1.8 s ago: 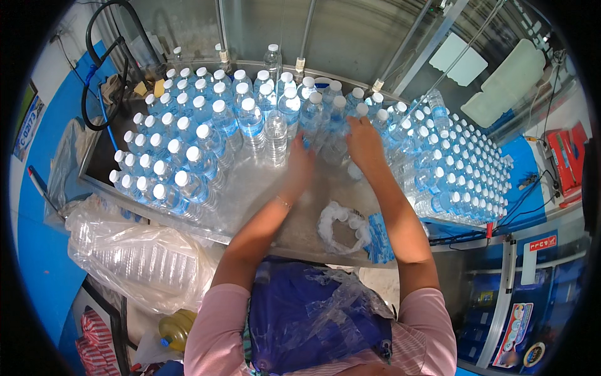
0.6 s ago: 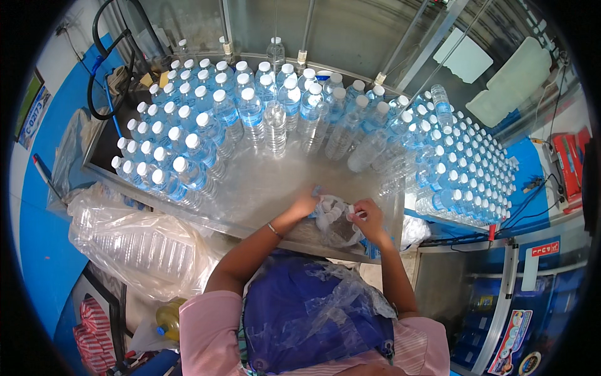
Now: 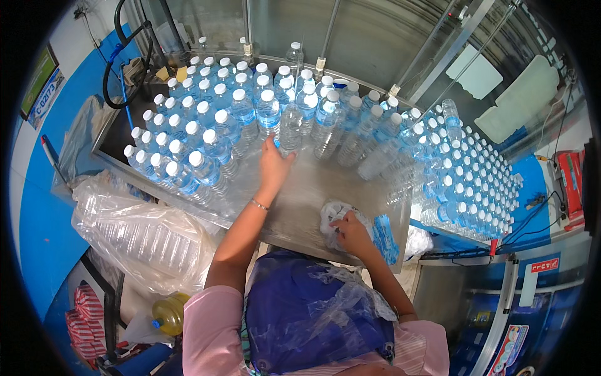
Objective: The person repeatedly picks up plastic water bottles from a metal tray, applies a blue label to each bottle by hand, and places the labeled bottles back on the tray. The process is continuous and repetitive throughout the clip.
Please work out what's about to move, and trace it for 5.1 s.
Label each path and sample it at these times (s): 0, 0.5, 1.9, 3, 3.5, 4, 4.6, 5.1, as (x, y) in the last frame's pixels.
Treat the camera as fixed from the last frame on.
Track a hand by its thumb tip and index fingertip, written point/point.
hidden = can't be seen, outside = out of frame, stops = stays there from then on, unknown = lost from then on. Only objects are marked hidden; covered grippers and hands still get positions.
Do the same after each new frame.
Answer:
clear water bottle: (291, 129) (292, 125) (307, 176) (309, 175) (300, 175) (258, 156) stops
clear water bottle: hidden hidden (285, 146) (291, 127) (295, 129) (292, 136) (325, 136) (292, 135)
white bottle cap: (356, 217) (341, 215) (304, 141) (316, 161) (308, 162) (259, 142) stops
blue label sleeve: (276, 143) (283, 135) (295, 184) (279, 138) (293, 180) (275, 189) (253, 199) (261, 190)
left hand: (294, 155)/(273, 136) (300, 143)/(279, 125) (303, 189)/(297, 164) (289, 148)/(279, 130) (304, 189)/(289, 165) (265, 172)/(243, 153) (240, 188)/(241, 172) (253, 181)/(253, 174)
right hand: (341, 236)/(333, 226) (334, 220)/(333, 208) (306, 140)/(297, 132) (294, 130)/(300, 105) (293, 131)/(301, 104) (293, 127)/(303, 102) (319, 127)/(301, 136) (291, 133)/(305, 108)

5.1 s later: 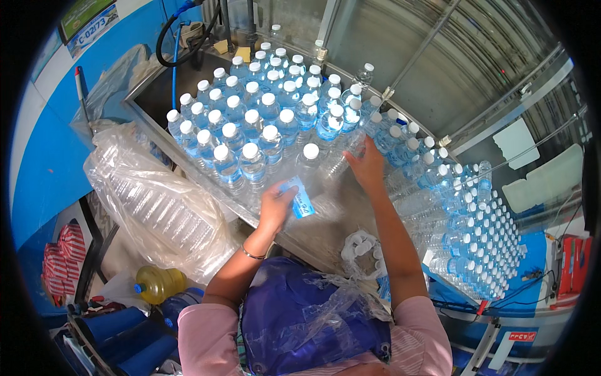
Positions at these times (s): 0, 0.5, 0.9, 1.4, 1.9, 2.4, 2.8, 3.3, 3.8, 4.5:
empty clear plastic bottle: hidden hidden hidden hidden hidden hidden (417, 204) (415, 201) (399, 220) (411, 198)
white bottle cap: hidden hidden hidden hidden hidden hidden hidden (385, 257) (407, 206) (426, 215)
blue label sleeve: (300, 198) (311, 192) (316, 202) (317, 208) (312, 152) (299, 170) (305, 171) stops
left hand: (295, 188)/(296, 181) (309, 183)/(301, 172) (296, 201)/(295, 190) (313, 199)/(317, 193) (314, 171)/(301, 136) (308, 179)/(286, 147) (372, 229)/(385, 203) (402, 216)/(404, 187) (383, 234)/(389, 206) (392, 205)/(399, 186)
right hand: (344, 153)/(364, 133) (328, 180)/(327, 174) (320, 206)/(321, 196) (324, 201)/(326, 197) (323, 156)/(320, 146) (373, 209)/(374, 201) (360, 256)/(367, 244) (375, 260)/(382, 249) (401, 205)/(398, 200) (414, 222)/(418, 209)

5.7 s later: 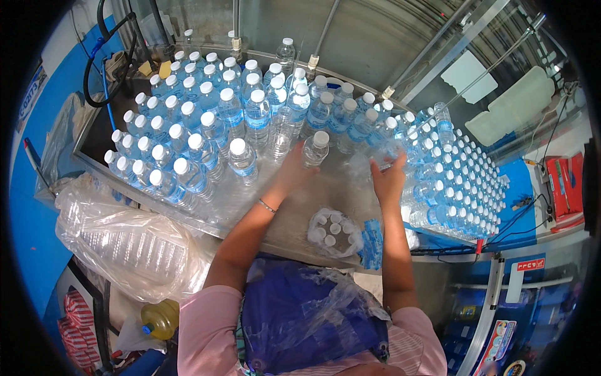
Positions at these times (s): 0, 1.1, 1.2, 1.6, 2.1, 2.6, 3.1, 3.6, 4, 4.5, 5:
clear water bottle: (315, 151) (314, 151) (314, 151) (325, 150) (333, 150) (333, 150) (333, 150) (328, 149) (344, 170) (326, 233) (327, 186)
empty clear plastic bottle: (377, 158) (354, 188) (367, 174) (370, 166) (366, 167) (366, 167) (366, 167) hidden hidden hidden hidden
white bottle cap: (321, 138) (321, 138) (320, 139) (331, 139) (340, 136) (340, 136) (340, 136) (340, 136) (363, 139) (384, 187) (296, 158)
blue label sleeve: hidden hidden hidden hidden (372, 227) (351, 200) (363, 145) (325, 151) (342, 178) (331, 223) (326, 186)
left hand: (317, 170)/(301, 139) (316, 169)/(304, 141) (317, 169)/(304, 141) (325, 168)/(312, 140) (330, 197)/(323, 190) (351, 207)/(354, 203) (326, 171)/(309, 146) (335, 166)/(320, 134) (339, 212)/(338, 176) (303, 238)/(341, 237) (324, 213)/(312, 177)
right hand: (372, 164)/(399, 148) (376, 179)/(382, 167) (368, 179)/(389, 162) (366, 176)/(393, 161) (372, 230)/(374, 226) (352, 206)/(361, 203) (362, 151)/(365, 145) (334, 147)/(334, 128) (369, 144)/(360, 131) (383, 180)/(368, 169) (342, 150)/(348, 153)

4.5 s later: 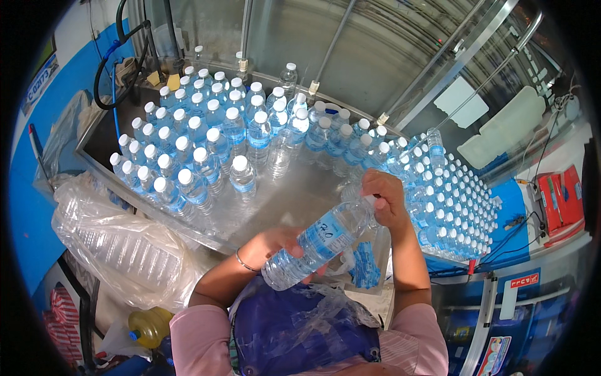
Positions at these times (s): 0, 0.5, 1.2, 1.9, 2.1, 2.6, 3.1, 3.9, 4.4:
clear water bottle: (319, 242) (321, 204) (241, 177) (231, 130) stops
water bottle with blue label: hidden (355, 157) (327, 153) (302, 210) (307, 235) (304, 241) (285, 204) (245, 156) (245, 156)
water bottle with blue label: hidden hidden hidden (321, 158) (321, 158) (321, 158) (321, 158) (323, 159) (251, 183)
white bottle cap: (372, 201) (294, 176) (243, 160) (229, 114) stops
blue label sleeve: (324, 238) (320, 206) (246, 180) hidden hidden hidden hidden hidden hidden
left hand: (297, 250)/(333, 252) (318, 231)/(307, 197) (258, 189)/(234, 174) (299, 243)/(302, 214) (290, 261)/(311, 237) (289, 267)/(310, 249) (285, 228)/(265, 205) (255, 173)/(241, 169) (242, 201)/(227, 186)
right hand: (373, 198)/(360, 189) (336, 172)/(342, 175) (325, 144)/(338, 134) (331, 168)/(321, 165) (346, 183)/(334, 179) (341, 185)/(334, 189) (289, 181)/(298, 176) (329, 149)/(339, 134) (257, 173)/(263, 157)

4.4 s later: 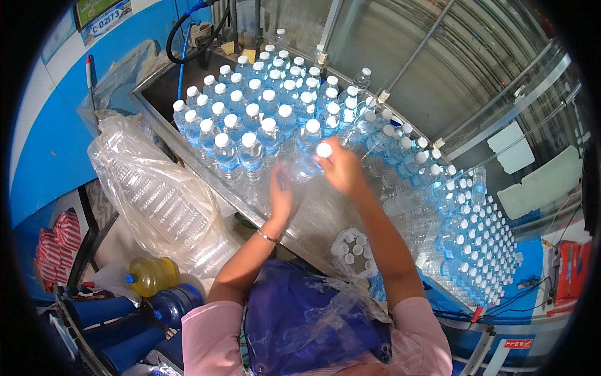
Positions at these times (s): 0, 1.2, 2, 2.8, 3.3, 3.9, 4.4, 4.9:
water bottle with blue label: (310, 164) (385, 152) stops
empty clear plastic bottle: hidden hidden hidden hidden hidden hidden (158, 203) (183, 220)
empty clear plastic bottle: hidden hidden hidden hidden hidden hidden (146, 192) (169, 207)
left hand: (289, 183)/(279, 165) (356, 239)/(368, 228) (327, 250)/(332, 224) (231, 213)/(235, 206) (187, 199)/(175, 193) (166, 200)/(154, 188) (169, 213)/(161, 204) (182, 241)/(177, 220)
right hand: (316, 158)/(326, 145) (386, 274)/(400, 259) (373, 250)/(371, 237) (324, 242)/(322, 232) (252, 237)/(246, 228) (253, 243)/(249, 235) (261, 246)/(257, 238) (338, 235)/(336, 226)

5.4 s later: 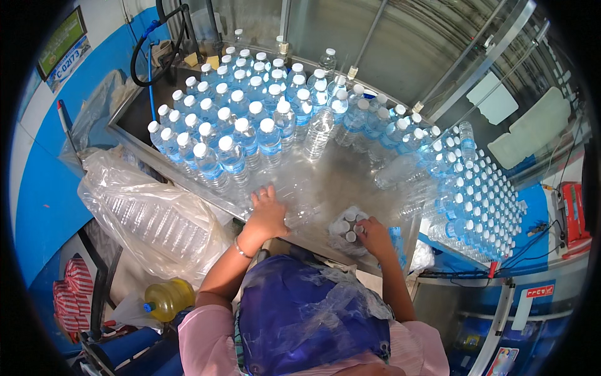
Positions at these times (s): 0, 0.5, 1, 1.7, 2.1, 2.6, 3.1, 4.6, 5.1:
clear water bottle: (319, 133) (319, 133) (318, 129) (321, 131) (335, 182) (336, 181) (333, 184) (291, 189) (291, 189)
white bottle cap: hidden (356, 231) (363, 227) (341, 158) (314, 136) (330, 135) (342, 172) (296, 177) (296, 177)
empty clear plastic bottle: (294, 205) (282, 193) hidden hidden (291, 195) (300, 165) (324, 131) (320, 162) (351, 146)
empty clear plastic bottle: (277, 188) (268, 179) (263, 187) stops
left hand: (286, 235)/(284, 208) (297, 211)/(279, 190) (324, 154)/(300, 130) (324, 156)/(305, 139) (335, 196)/(326, 169) (303, 193)/(294, 173) (319, 145)/(307, 125) (268, 207)/(257, 178) (241, 226)/(228, 194)
right hand: (360, 233)/(360, 226) (356, 237)/(358, 227) (361, 233)/(360, 221) (343, 155)/(336, 152) (314, 133)/(307, 131) (331, 134)/(325, 125) (340, 179)/(336, 162) (323, 141)/(325, 139) (346, 135)/(327, 141)

